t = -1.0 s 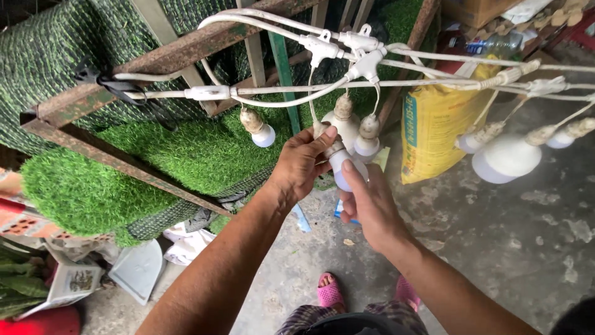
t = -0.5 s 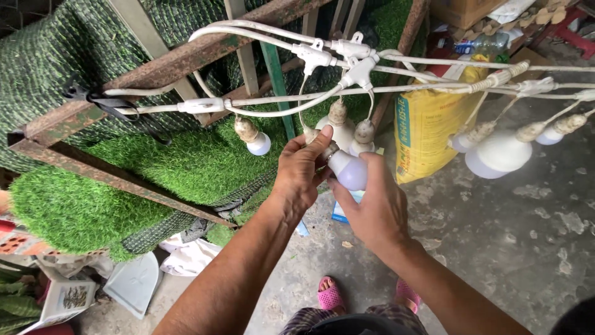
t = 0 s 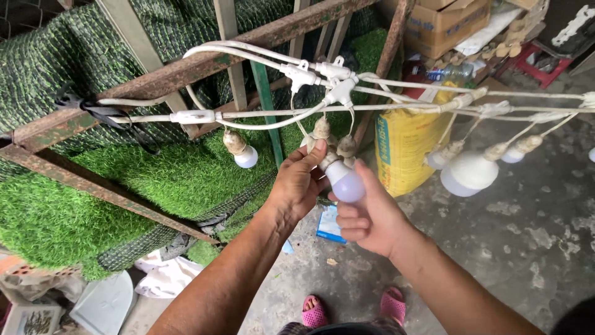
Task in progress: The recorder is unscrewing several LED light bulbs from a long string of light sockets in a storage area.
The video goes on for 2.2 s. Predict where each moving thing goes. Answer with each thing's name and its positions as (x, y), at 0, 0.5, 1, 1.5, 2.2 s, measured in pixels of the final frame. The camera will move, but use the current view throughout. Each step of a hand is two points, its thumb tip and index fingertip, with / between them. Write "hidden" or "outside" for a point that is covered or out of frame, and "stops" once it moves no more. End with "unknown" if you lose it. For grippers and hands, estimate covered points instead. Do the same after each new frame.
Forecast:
small white LED bulb: (345, 181) (327, 187) (316, 198) (298, 189) (305, 144)
beige light socket on a white cord: (323, 154) (308, 159) (302, 166) (293, 162) (303, 131)
left hand: (319, 141)/(322, 145) (308, 145)/(309, 148) (300, 154)/(304, 154) (304, 161)/(296, 149) (299, 184)/(297, 184)
right hand: (360, 163)/(336, 198) (342, 171)/(318, 191) (325, 180)/(310, 198) (355, 205)/(341, 220) (421, 245)/(408, 252)

